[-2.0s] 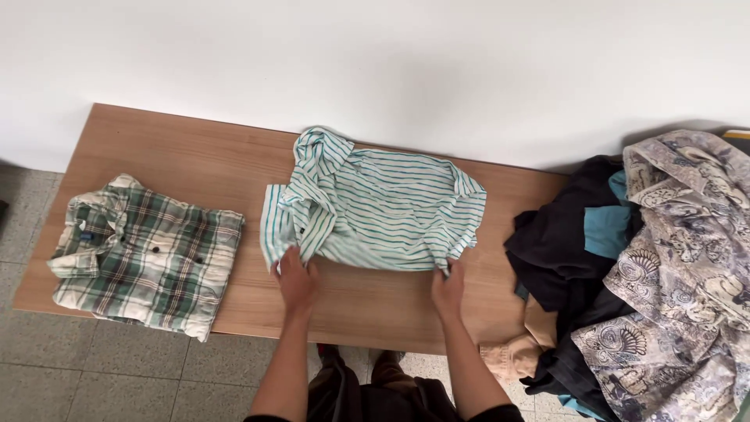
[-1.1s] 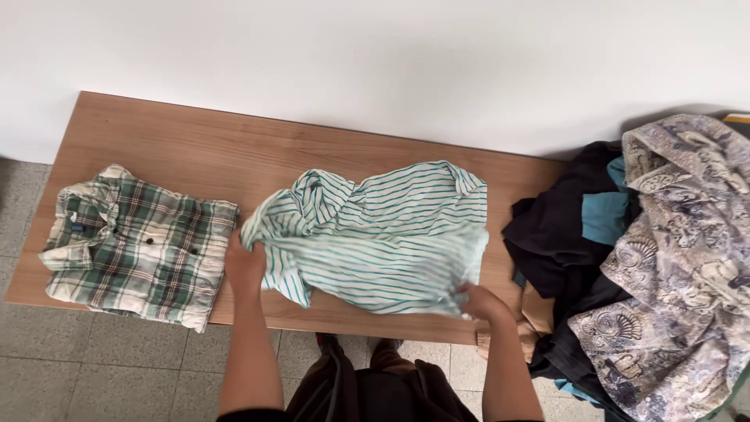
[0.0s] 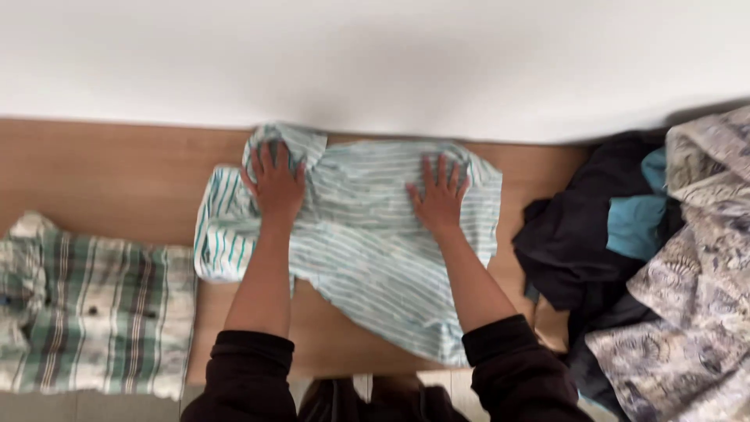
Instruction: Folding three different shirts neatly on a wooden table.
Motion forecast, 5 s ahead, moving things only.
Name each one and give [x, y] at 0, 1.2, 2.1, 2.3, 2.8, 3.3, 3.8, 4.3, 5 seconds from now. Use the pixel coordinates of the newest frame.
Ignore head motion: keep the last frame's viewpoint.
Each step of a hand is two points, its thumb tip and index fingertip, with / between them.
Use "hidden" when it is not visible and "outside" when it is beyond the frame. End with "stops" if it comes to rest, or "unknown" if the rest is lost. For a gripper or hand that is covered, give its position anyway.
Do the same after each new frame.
white shirt with teal stripes: [357, 229] [351, 257] [348, 271] [354, 267] [354, 285] [357, 241] [354, 239] [351, 270] [347, 280]
left hand: [302, 165]/[281, 145] [214, 319]/[219, 319] [231, 381]/[238, 382] [267, 355]/[249, 353] [220, 347]/[223, 328] [246, 267]/[222, 249] [259, 309]/[263, 298] [228, 329]/[204, 322] [220, 318]/[202, 308]
right hand: [411, 187]/[426, 162] [359, 291]/[357, 286] [401, 342]/[414, 333] [409, 333]/[414, 329] [456, 352]/[451, 341] [454, 263]/[467, 251] [419, 307]/[404, 296] [491, 310]/[505, 305] [476, 312]/[510, 295]

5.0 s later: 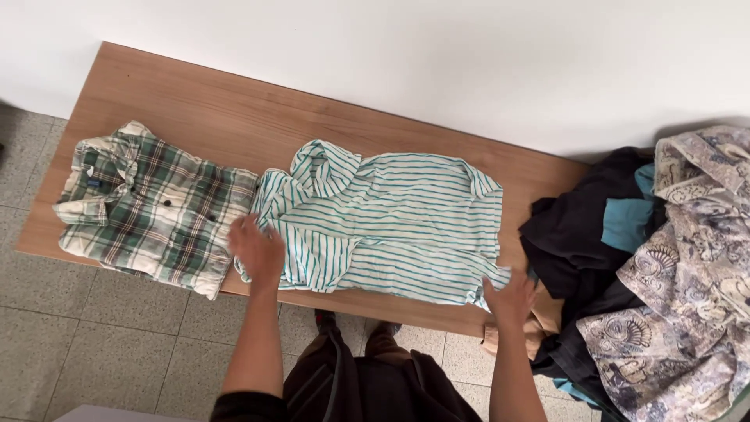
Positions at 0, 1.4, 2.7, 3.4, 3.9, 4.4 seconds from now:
white shirt with teal stripes: [377, 225] [389, 207] [378, 223] [371, 223] [370, 220] [373, 226]
left hand: [268, 229]/[257, 216] [326, 135]/[326, 123] [301, 210]/[295, 203] [293, 194]/[301, 187] [323, 202]/[314, 197] [301, 175]/[298, 178]
right hand: [482, 281]/[513, 272] [503, 181]/[502, 172] [338, 198]/[340, 190] [336, 185]/[328, 177] [323, 166]/[327, 162] [344, 187]/[350, 186]

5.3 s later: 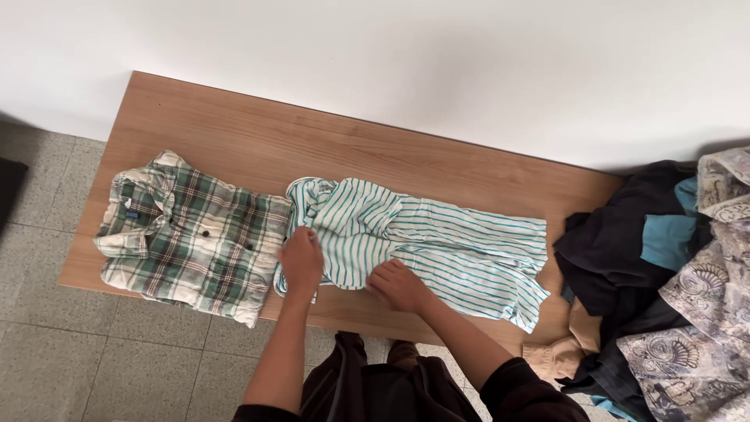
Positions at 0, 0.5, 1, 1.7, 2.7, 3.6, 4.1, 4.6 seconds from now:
white shirt with teal stripes: [404, 246] [408, 251] [397, 251] [366, 241] [350, 236] [344, 236] [325, 236] [312, 255]
left hand: [314, 239]/[312, 239] [432, 287]/[434, 282] [509, 306]/[513, 303] [361, 264]/[363, 257] [320, 266]/[319, 268] [359, 241]/[332, 226] [304, 229]/[329, 218] [263, 254]/[288, 233]
right hand: [366, 287]/[373, 285] [486, 247]/[494, 239] [518, 244]/[525, 247] [415, 194]/[424, 183] [330, 227]/[331, 220] [382, 241]/[396, 232] [355, 263]/[340, 243] [340, 292]/[298, 306]

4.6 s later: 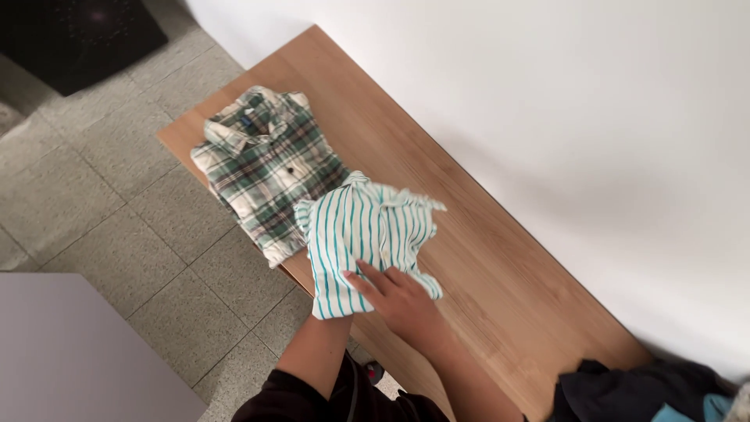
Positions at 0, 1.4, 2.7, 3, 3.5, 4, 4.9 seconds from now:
white shirt with teal stripes: [369, 244] [273, 171] stops
left hand: [331, 218]/[354, 216] [228, 184]/[203, 184] [306, 189]/[281, 165] [406, 224]/[397, 187] [660, 395]/[689, 367] outside outside/[717, 405]
right hand: [385, 287]/[349, 274] [311, 237]/[296, 211] [339, 197]/[351, 173] [452, 253]/[470, 234] outside outside outside

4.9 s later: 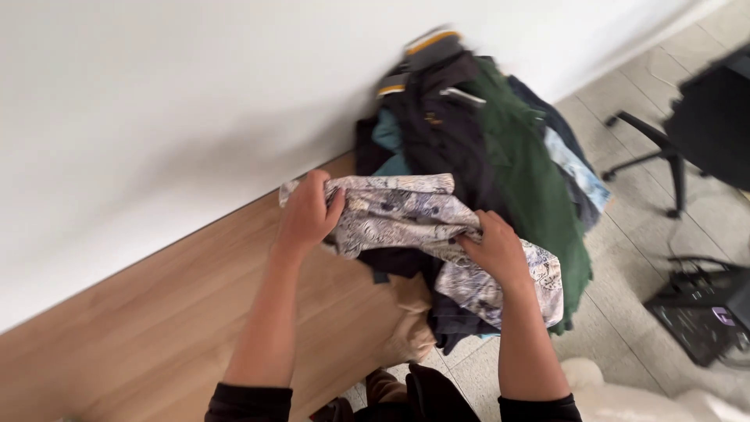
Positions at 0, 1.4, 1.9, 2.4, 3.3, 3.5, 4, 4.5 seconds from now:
lilac and beige patterned shirt: [422, 229] [205, 374] [206, 355] [70, 336] [209, 322] [209, 325] [227, 337] [233, 342]
left hand: [342, 191]/[328, 180] [94, 408]/[73, 404] [65, 395]/[44, 400] outside [192, 408]/[168, 387] outside outside outside
right hand: [455, 243]/[470, 227] [270, 357]/[281, 345] [271, 317]/[264, 304] [208, 240]/[194, 233] [308, 317]/[289, 305] [321, 313]/[308, 308] [350, 342]/[353, 333] [363, 331]/[368, 326]

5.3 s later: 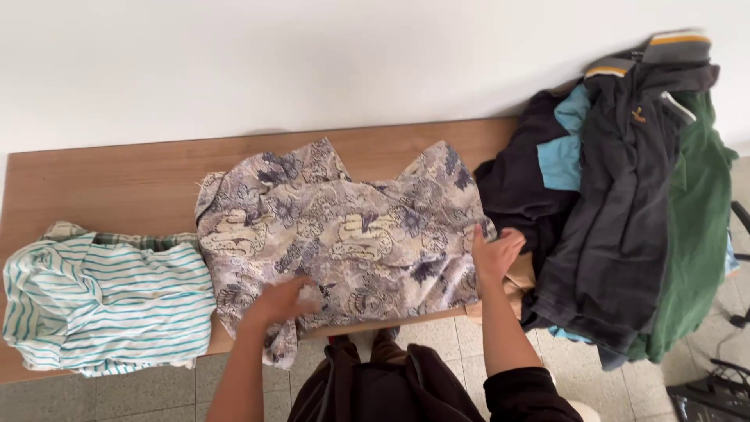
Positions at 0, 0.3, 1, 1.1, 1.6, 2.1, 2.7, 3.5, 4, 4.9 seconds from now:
lilac and beige patterned shirt: [342, 240] [346, 239] [344, 230] [339, 213] [337, 198] [338, 224] [336, 220] [336, 220] [336, 220] [339, 229]
left hand: [315, 309]/[313, 289] [306, 187]/[300, 182] [282, 142]/[279, 140] [263, 128]/[258, 115] [268, 117]/[244, 86] [229, 179]/[213, 175] [286, 173]/[255, 151] [310, 227]/[280, 203] [307, 303]/[274, 281] [243, 326]/[209, 337]
right hand: [479, 226]/[505, 231] [420, 179]/[426, 170] [404, 174]/[408, 176] [413, 154]/[416, 153] [405, 135]/[414, 108] [390, 155]/[403, 139] [365, 156]/[379, 133] [378, 227]/[390, 203] [460, 276]/[467, 280] [464, 311]/[465, 315]

